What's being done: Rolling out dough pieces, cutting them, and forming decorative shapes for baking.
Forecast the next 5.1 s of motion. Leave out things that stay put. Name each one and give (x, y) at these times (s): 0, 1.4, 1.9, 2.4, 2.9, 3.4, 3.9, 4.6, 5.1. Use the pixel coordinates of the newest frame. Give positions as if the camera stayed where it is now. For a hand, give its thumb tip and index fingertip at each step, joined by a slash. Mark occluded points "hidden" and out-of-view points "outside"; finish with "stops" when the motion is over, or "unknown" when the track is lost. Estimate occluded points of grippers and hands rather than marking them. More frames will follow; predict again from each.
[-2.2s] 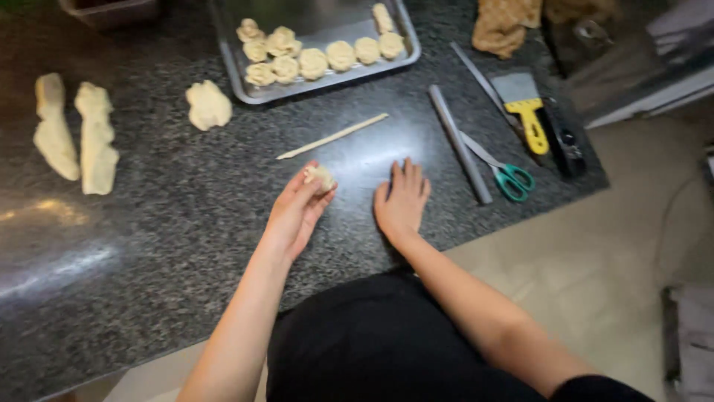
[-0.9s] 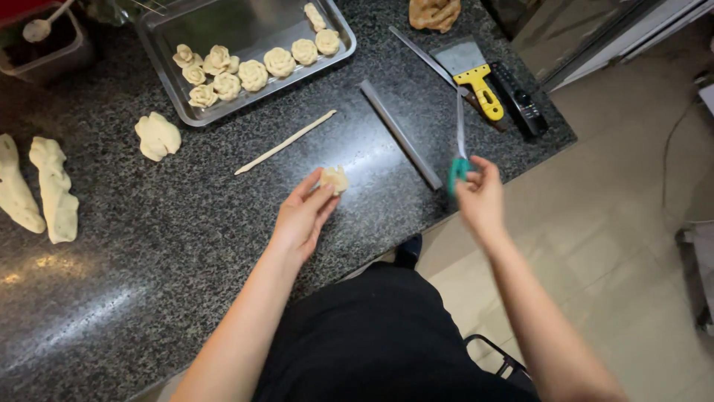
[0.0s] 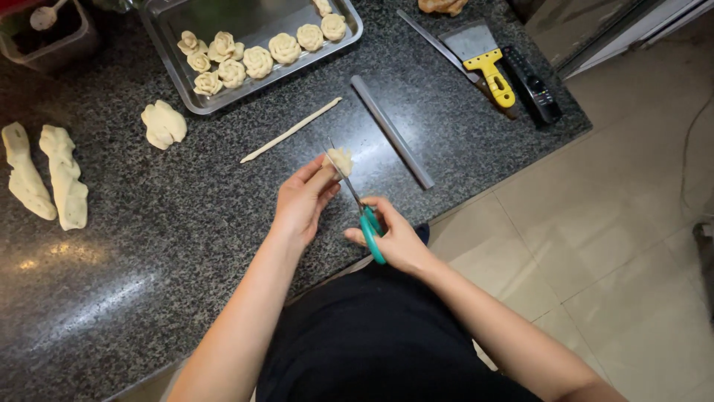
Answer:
pale dough piece: (338, 162) (293, 213) (298, 210) (299, 204) (313, 218) (307, 213) (307, 213) (316, 213) (317, 211)
small yellowish dough lump: hidden (347, 161) (378, 136) (414, 111) stops
green-handled scissors: (360, 208) (447, 122) (453, 118) stops
gray rolling pin: (392, 132) (392, 132) (392, 132) (364, 121) (361, 130) (298, 207) (307, 184) (349, 185) (349, 185)
left hand: (329, 168)/(329, 157) (296, 221)/(295, 201) (300, 232)/(293, 208) (301, 235)/(291, 208) (314, 222)/(313, 214) (297, 223)/(285, 226) (289, 214)/(289, 203) (311, 230)/(313, 213) (311, 233)/(315, 213)
right hand: (346, 238)/(359, 206) (428, 143)/(433, 128) (367, 133)/(374, 129) (393, 144)/(400, 128) (395, 175)/(398, 157) (335, 215)/(334, 199) (334, 197)/(335, 182) (335, 208)/(334, 201) (320, 215)/(324, 211)

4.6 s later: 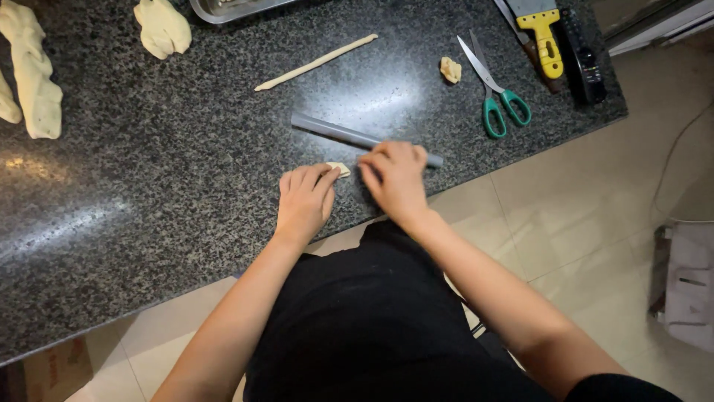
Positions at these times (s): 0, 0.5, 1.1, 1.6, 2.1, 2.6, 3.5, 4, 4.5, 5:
pale dough piece: (338, 170) (336, 166) (339, 170) (338, 170) (335, 172) (346, 170) (346, 170) (346, 170) (346, 170) (345, 155)
gray rolling pin: (367, 141) (367, 141) (367, 141) (367, 141) (367, 141) (367, 141) (360, 147) (337, 168) (346, 182) (339, 159)
left hand: (332, 188)/(338, 170) (331, 190)/(339, 170) (329, 190)/(338, 170) (327, 189)/(333, 170) (328, 192)/(335, 172) (360, 164)/(368, 144) (328, 139)/(335, 124) (286, 149)/(284, 130) (302, 149)/(280, 105) (302, 99)/(265, 54)
right hand: (364, 167)/(365, 160) (345, 173)/(349, 169) (364, 160)/(367, 158) (379, 168)/(378, 170) (475, 136)/(468, 144) (605, 122)/(594, 143) (404, 160)/(407, 135) (376, 170)/(381, 152) (386, 149)/(390, 109) (371, 101)/(383, 65)

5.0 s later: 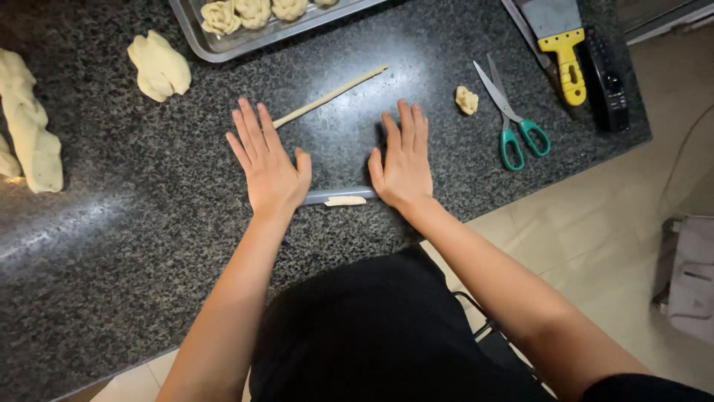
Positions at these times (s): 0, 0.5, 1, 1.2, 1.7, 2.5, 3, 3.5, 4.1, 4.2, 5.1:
gray rolling pin: (338, 195) (342, 210) (337, 190) (338, 200) (340, 199) (350, 224) (353, 210) (341, 193) (346, 204) (350, 214) (346, 198)
left hand: (300, 153)/(257, 107) (305, 202)/(278, 157) (302, 169)/(263, 120) (302, 190)/(269, 142) (301, 191)/(261, 149) (316, 249)/(289, 220) (314, 213)/(283, 173) (303, 164)/(264, 114) (306, 214)/(278, 180) (310, 235)/(284, 203) (310, 188)/(270, 156)
right hand: (375, 153)/(389, 115) (376, 197)/(384, 160) (363, 165)/(386, 122) (364, 186)/(381, 143) (368, 189)/(383, 146) (383, 256)/(383, 239) (373, 227)/(381, 190) (356, 162)/(371, 116) (372, 209)/(383, 170) (376, 231)/(388, 193) (375, 190)/(384, 153)

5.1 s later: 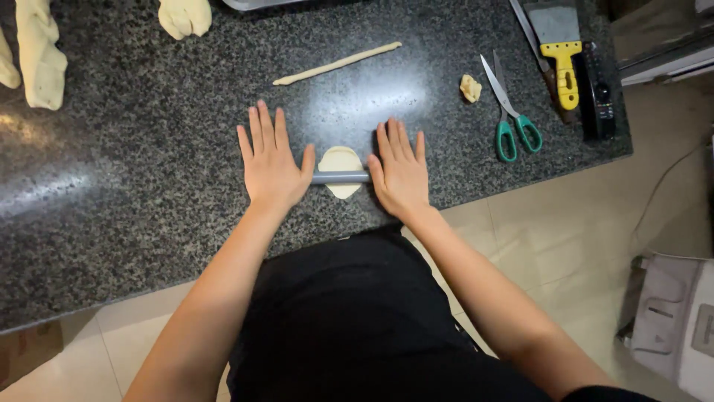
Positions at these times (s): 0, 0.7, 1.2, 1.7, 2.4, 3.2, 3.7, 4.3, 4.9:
gray rolling pin: (339, 178) (337, 127) (334, 158) (336, 177) (330, 138) (328, 130) (493, 103) (502, 121) (502, 121)
left hand: (310, 147)/(276, 111) (293, 69)/(284, 30) (294, 113)/(279, 78) (306, 143)/(272, 107) (300, 85)/(264, 38) (327, 159)/(333, 153) (324, 152)/(333, 121) (326, 156)/(338, 132) (335, 167)/(335, 142)
right hand: (371, 158)/(383, 125) (372, 75)/(381, 53) (366, 128)/(381, 102) (368, 156)/(378, 129) (364, 99)/(382, 73) (370, 145)/(373, 126) (486, 149)/(498, 146) (369, 154)/(354, 127) (355, 171)/(346, 140)

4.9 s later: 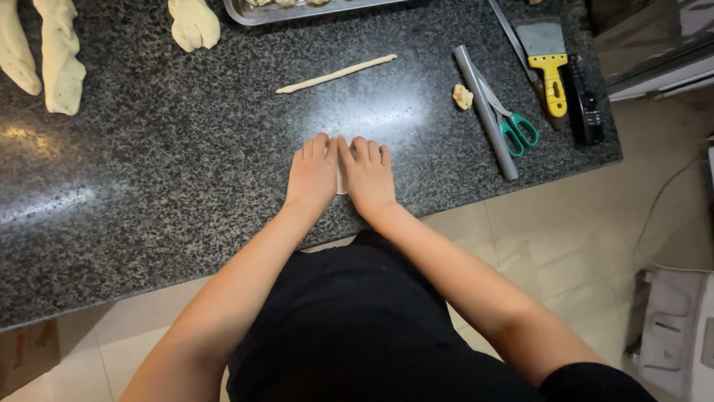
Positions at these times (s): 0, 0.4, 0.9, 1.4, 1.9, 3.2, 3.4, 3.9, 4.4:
left hand: (332, 163)/(332, 140) (330, 166)/(333, 135) (335, 174)/(335, 147) (337, 181)/(337, 151) (336, 185)/(338, 154) (337, 197)/(340, 166) (337, 196)/(340, 166) (336, 199)/(338, 169) (336, 206)/(339, 178)
right hand: (351, 166)/(342, 137) (358, 162)/(346, 133) (354, 174)/(345, 148) (354, 183)/(347, 153) (359, 183)/(350, 152) (363, 194)/(352, 166) (362, 195)/(351, 162) (363, 200)/(352, 170) (359, 207)/(349, 178)

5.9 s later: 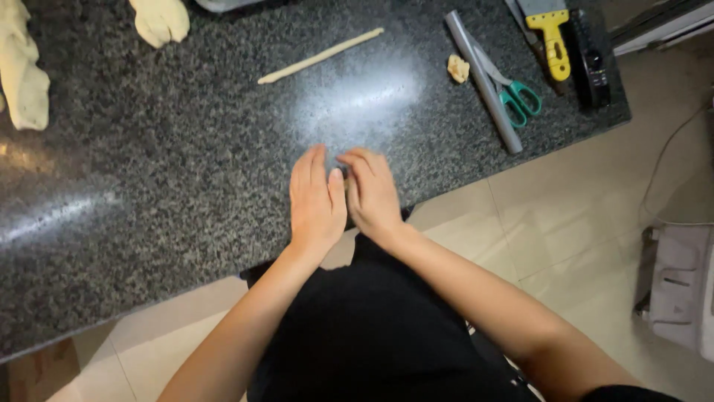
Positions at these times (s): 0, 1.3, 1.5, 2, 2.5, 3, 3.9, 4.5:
pale dough piece: (346, 182) hidden hidden (351, 125) (349, 152) (343, 137) (355, 146) (355, 169)
left hand: (339, 181)/(328, 155) (345, 93)/(310, 56) (353, 133)/(336, 92) (347, 87)/(308, 53) (363, 151)/(338, 113) (349, 126)/(335, 83) (333, 125)/(300, 84) (332, 164)/(307, 123)
right hand: (348, 178)/(343, 156) (339, 87)/(366, 48) (344, 132)/(348, 94) (345, 85)/(376, 48) (360, 147)/(373, 116) (358, 125)/(370, 88) (380, 123)/(406, 92) (390, 159)/(404, 127)

